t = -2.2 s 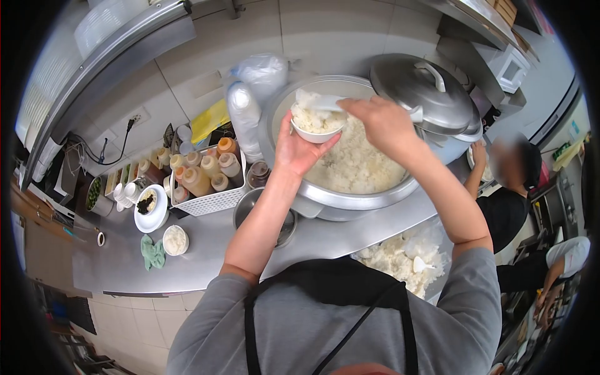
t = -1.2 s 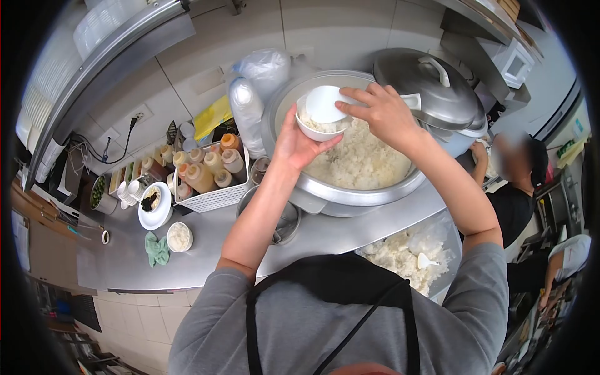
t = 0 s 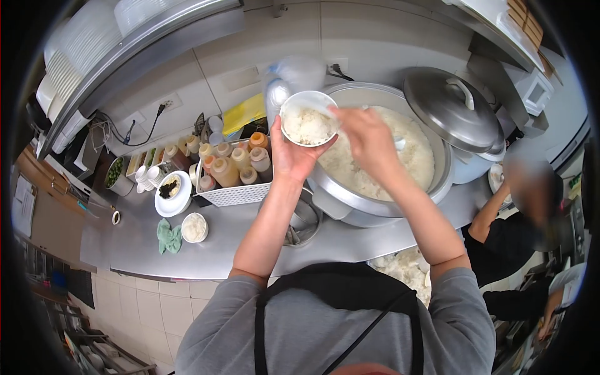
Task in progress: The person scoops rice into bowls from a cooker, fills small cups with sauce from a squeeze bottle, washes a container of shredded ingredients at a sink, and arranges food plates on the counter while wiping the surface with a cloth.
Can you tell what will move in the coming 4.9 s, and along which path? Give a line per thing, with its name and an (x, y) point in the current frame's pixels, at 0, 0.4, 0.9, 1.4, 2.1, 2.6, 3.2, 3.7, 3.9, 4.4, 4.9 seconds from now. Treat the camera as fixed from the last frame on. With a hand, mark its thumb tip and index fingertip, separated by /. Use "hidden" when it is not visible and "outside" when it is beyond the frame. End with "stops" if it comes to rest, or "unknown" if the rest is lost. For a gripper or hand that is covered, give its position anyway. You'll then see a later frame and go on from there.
white bowl of rice: (308, 120) (255, 123) (221, 141) (228, 142) (230, 161) (219, 227) stops
white rice paddle: (326, 109) (274, 99) (252, 106) (262, 109) (236, 147) (278, 200) stops
large metal rice cooker lid: (452, 108) (452, 108) (452, 108) (452, 108) (452, 108) (452, 108) (454, 109) (440, 103) (404, 115) (369, 143) (367, 134)
left hand: (277, 116)/(305, 104) (224, 136)/(247, 114) (192, 159)/(211, 132) (196, 158)/(215, 131) (190, 173)/(216, 149) (200, 232)/(214, 221) (202, 239)/(213, 237) (194, 235)/(192, 238) (195, 227)/(192, 229) (186, 263)/(183, 264) (154, 295)/(156, 291)
right hand: (353, 126)/(336, 109) (298, 133)/(281, 110) (261, 132)/(249, 114) (272, 125)/(262, 108) (258, 151)/(233, 148) (273, 208)/(273, 207) (411, 70)/(414, 63) (468, 84)/(466, 75) (435, 86)/(432, 74) (400, 110)/(394, 95) (352, 111)/(355, 103)

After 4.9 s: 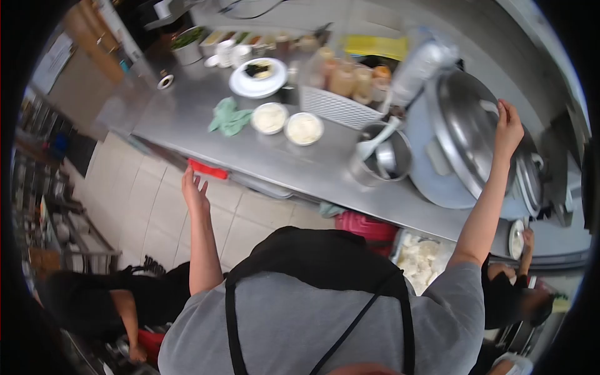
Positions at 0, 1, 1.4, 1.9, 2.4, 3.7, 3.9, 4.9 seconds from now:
green cloth: (229, 117) (188, 139) (182, 105) (181, 91) (194, 95) (203, 98) (203, 98) (201, 92)
left hand: (189, 169)/(190, 166) (177, 140)/(174, 138) (175, 97)/(178, 95) (175, 86)/(175, 83) (178, 89)/(186, 84) (175, 104)/(181, 106) (175, 104)/(181, 106) (160, 78)/(164, 81)
right hand: (498, 105)/(500, 101) (185, 134)/(180, 133) (185, 96)/(183, 93) (183, 75)/(185, 80) outside outside outside (204, 91)/(204, 86)

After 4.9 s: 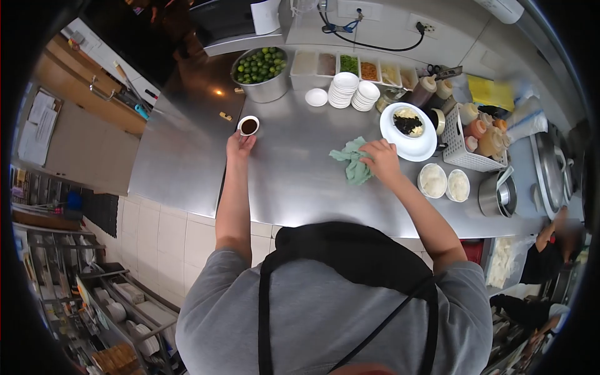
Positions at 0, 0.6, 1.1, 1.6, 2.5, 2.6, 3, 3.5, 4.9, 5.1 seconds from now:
small white cup of dark sauce: (248, 126) (246, 113) stops
small white sauce cup: (316, 97) (316, 97) (300, 112) (325, 133) (361, 152) (362, 152) (369, 154) (279, 133) (252, 115) (252, 115)
large squeeze bottle of brown sauce: (491, 142) (491, 142) (495, 138) (511, 126) (398, 203) (399, 203) (402, 208) (494, 133) (497, 141) (508, 142)
left hand: (238, 130)/(241, 131) (306, 99)/(298, 100) (290, 120)/(285, 116) (311, 141)/(311, 134) (348, 157)/(349, 148) (348, 157)/(350, 148) (352, 159)/(355, 151) (268, 140)/(270, 137) (335, 74)/(332, 74) (331, 66)/(327, 67)
right hand: (365, 160)/(363, 154) (467, 151)/(474, 142) (484, 137)/(501, 137) (516, 112)/(535, 108) (381, 186)/(380, 180) (381, 186)/(380, 181) (388, 189)/(382, 181) (486, 130)/(511, 117) (499, 133)/(520, 141) (517, 135)/(532, 141)

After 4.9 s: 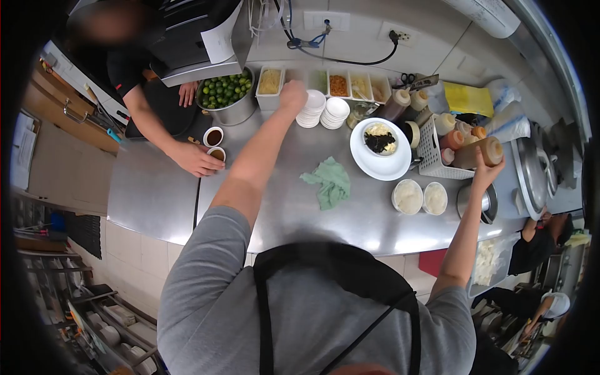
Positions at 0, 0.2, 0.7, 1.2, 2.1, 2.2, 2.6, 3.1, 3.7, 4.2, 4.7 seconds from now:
small white sauce cup: (313, 100) (313, 100) (311, 99) (303, 133) (326, 172) (327, 172) (333, 170) (227, 171) (216, 160) stops
large squeeze bottle of brown sauce: (476, 155) (487, 158) (456, 174) (391, 183) (366, 223) (366, 223) (368, 224) (484, 147) (470, 152) stops
left hand: (302, 92)/(299, 92) (297, 84)/(293, 85) (301, 96)/(300, 93) (293, 130)/(293, 124) (313, 174)/(317, 165) (315, 174)/(319, 166) (319, 173)/(325, 167) (217, 175)/(219, 174) (257, 125)/(255, 116) (265, 91)/(265, 89) (262, 92)/(266, 86)
right hand: (478, 147)/(500, 152) (498, 151)/(514, 155) (481, 164)/(482, 150) (389, 171)/(393, 143) (344, 196)/(341, 201) (345, 197)/(342, 201) (358, 210)/(361, 189) (480, 144)/(504, 141) (462, 151)/(481, 154) (490, 197)/(504, 196) (481, 193)/(492, 188)

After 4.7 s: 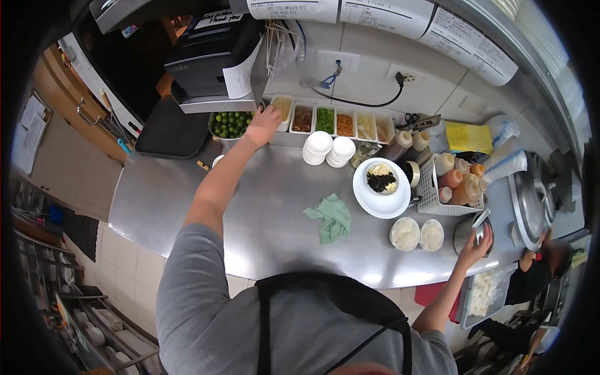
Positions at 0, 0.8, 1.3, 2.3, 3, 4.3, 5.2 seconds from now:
white rectangular container of yellow shreds: (280, 109) (250, 231) (168, 306) (92, 304) (66, 287) (45, 243) (38, 222)
left hand: (273, 127)/(277, 122) (222, 270)/(227, 264) (149, 322)/(158, 310) (83, 310)/(88, 305) (60, 291)/(64, 287) (41, 243)/(44, 242) (34, 222)/(37, 221)
right hand: (476, 229)/(486, 224) (265, 215)/(255, 209) (162, 301)/(155, 286) (84, 304)/(82, 302) (59, 285)/(59, 283) (41, 241)/(40, 241) (34, 218)/(34, 218)

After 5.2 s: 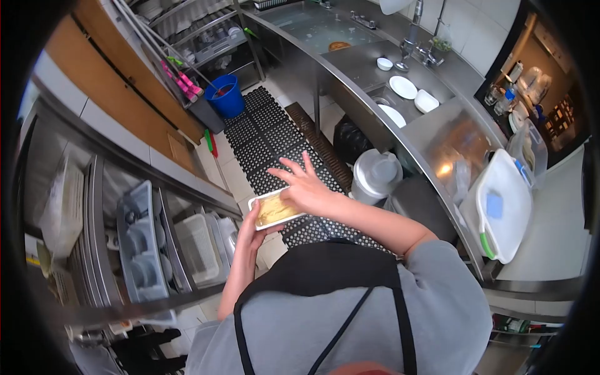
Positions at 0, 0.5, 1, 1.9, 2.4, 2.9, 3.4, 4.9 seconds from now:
white rectangular container of yellow shreds: (278, 208) (297, 86) (315, 34) (324, 19) (335, 25) (359, 31) (354, 31) (348, 19)
left hand: (255, 199)/(271, 199) (281, 76)/(292, 83) (302, 25)/(311, 33) (318, 12)/(322, 19) (329, 17)/(333, 24) (357, 24)/(361, 30) (353, 23)/(356, 30) (349, 14)/(354, 23)
right hand: (288, 203)/(288, 202) (307, 74)/(306, 73) (336, 21)/(340, 21) (371, 22)/(375, 24) (359, 31)/(361, 31) (356, 25)/(358, 26) (357, 24)/(360, 25) (341, 19)/(350, 14)

